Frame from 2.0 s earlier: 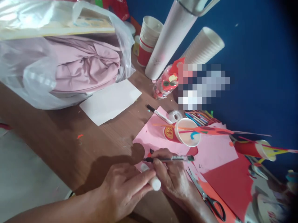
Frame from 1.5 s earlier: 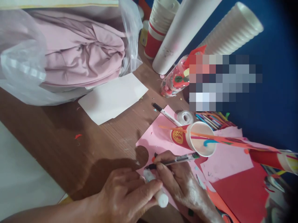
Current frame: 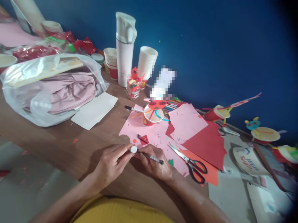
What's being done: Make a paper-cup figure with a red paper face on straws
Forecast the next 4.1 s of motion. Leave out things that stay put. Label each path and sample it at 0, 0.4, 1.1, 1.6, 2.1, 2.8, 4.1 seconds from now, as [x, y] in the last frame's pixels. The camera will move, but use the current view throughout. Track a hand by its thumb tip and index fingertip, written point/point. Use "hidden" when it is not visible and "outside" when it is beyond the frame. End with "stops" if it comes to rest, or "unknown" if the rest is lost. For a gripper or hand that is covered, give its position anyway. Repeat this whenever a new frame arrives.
black marker pen: [151, 158] [148, 171] [136, 182] [126, 185] [130, 187] [162, 147] [127, 124]
right hand: [142, 156]/[138, 154] [140, 166]/[137, 164] [132, 171]/[130, 168] [128, 168]/[127, 167] [131, 171]/[128, 169] [152, 148]/[147, 150] [124, 136]/[130, 142]

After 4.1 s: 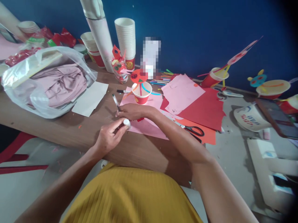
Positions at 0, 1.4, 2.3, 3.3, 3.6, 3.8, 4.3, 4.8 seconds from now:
white glue stick: [127, 123] [127, 123] [112, 117] [134, 125] stops
black marker pen: [116, 103] [132, 108] [162, 128] [162, 125] [163, 125] [163, 125] [161, 125] [159, 113]
left hand: [127, 127]/[127, 123] [127, 127]/[128, 122] [110, 120]/[111, 114] [133, 128]/[136, 125] stops
right hand: [117, 115]/[124, 119] [129, 116]/[131, 119] [155, 128]/[149, 125] [156, 126]/[152, 125] [157, 126]/[152, 125] [156, 126]/[152, 125] [156, 126]/[152, 125] [152, 115]/[149, 119]

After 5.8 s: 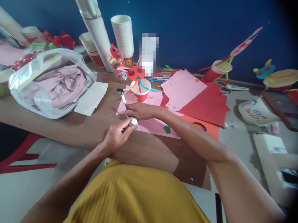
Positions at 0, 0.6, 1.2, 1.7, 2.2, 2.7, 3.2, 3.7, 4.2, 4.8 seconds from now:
black marker pen: [125, 102] [123, 103] [136, 104] [144, 108] [149, 124] [150, 134] [145, 144] [140, 146] [151, 146] [167, 128]
left hand: [134, 126]/[135, 121] [134, 126]/[135, 124] [134, 126]/[136, 122] [134, 126]/[136, 121] [133, 127]/[135, 120] [134, 127]/[134, 119] [134, 127]/[135, 120] [134, 126]/[135, 120] [134, 127]/[134, 119] [127, 121]/[129, 117]
right hand: [125, 113]/[131, 118] [125, 114]/[130, 118] [133, 114]/[136, 118] [140, 117]/[139, 119] [142, 127]/[141, 127] [143, 137]/[140, 134] [139, 139]/[136, 137] [137, 139]/[133, 136] [144, 140]/[141, 138] [159, 127]/[155, 122]

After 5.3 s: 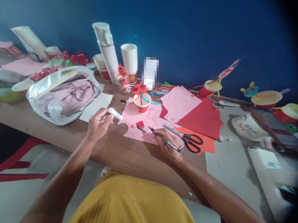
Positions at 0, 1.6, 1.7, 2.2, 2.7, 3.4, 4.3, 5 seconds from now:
white glue stick: [115, 114] [112, 104] stops
black marker pen: [165, 140] [185, 111] [182, 116] [182, 116] [182, 116] hidden hidden hidden
paper-cup figure with red face on straws: [142, 102] [142, 102] [142, 102] [142, 102] [140, 99] [142, 82] [136, 85] [136, 85]
left hand: [113, 115]/[115, 110] [116, 129]/[117, 125] [116, 130]/[117, 125] [114, 127]/[121, 124] [119, 127]/[123, 126] [124, 125]/[126, 127] [129, 126]/[127, 132] [132, 135]/[128, 137]
right hand: [157, 137]/[154, 134] [190, 116]/[182, 110] [192, 117]/[182, 112] [155, 118]/[162, 98] [138, 109]/[143, 85] [138, 87]/[146, 70] [134, 91]/[139, 74] [152, 117]/[150, 109]

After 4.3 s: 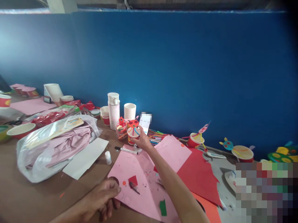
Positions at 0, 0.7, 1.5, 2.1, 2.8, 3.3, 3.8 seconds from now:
large pink paper sheet with round cutout: [142, 183] [142, 187] [140, 190] [137, 187] [137, 191] [136, 187] [134, 185]
black pen cap: [134, 188] [134, 188] [144, 182] [150, 182] hidden hidden hidden
small red paper scrap: [133, 181] [133, 181] [133, 181] [133, 181] [133, 181] [156, 175] [160, 170]
left hand: [122, 186]/[118, 193] [124, 202]/[119, 205] [128, 199]/[121, 212] [121, 200]/[106, 209] [126, 190]/[111, 200] [120, 192]/[103, 202] [118, 191]/[101, 202]
right hand: [131, 139]/[137, 125] [147, 172]/[146, 161] [150, 182]/[149, 172] [153, 180]/[153, 180] [153, 183]/[152, 179] [157, 176]/[155, 174] [156, 172]/[163, 168]

